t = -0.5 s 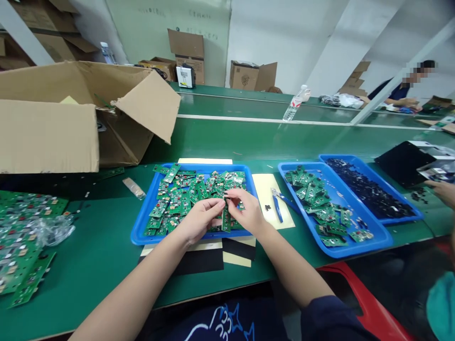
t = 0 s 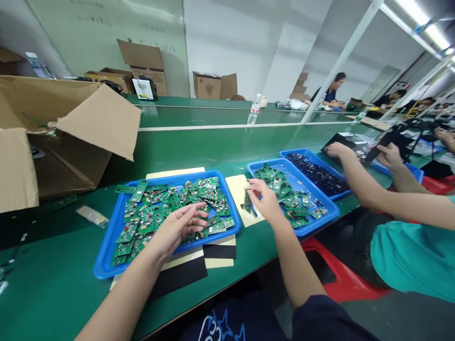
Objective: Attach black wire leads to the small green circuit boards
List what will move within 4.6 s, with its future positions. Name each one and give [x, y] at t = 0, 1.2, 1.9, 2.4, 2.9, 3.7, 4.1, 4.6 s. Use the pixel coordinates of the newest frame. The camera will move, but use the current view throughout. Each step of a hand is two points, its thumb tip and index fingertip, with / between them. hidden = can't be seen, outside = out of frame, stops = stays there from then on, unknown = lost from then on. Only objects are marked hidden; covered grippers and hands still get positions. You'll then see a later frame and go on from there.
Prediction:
black adhesive foam sheet: [178, 276] [178, 276] [178, 276] [178, 276] [178, 276] [177, 282] [180, 279] [203, 266]
left hand: [201, 209]/[205, 204] [204, 216]/[209, 212] [205, 216]/[208, 211] [195, 217]/[202, 209] [141, 283]/[142, 270] [132, 304]/[121, 285] [133, 311]/[120, 286] [139, 309]/[123, 291]
right hand: [250, 191]/[247, 183] [249, 205]/[248, 212] [244, 207]/[245, 203] [246, 209]/[247, 206] [247, 208]/[251, 208] [250, 214]/[252, 218] [237, 238]/[231, 232] [141, 300]/[135, 304]

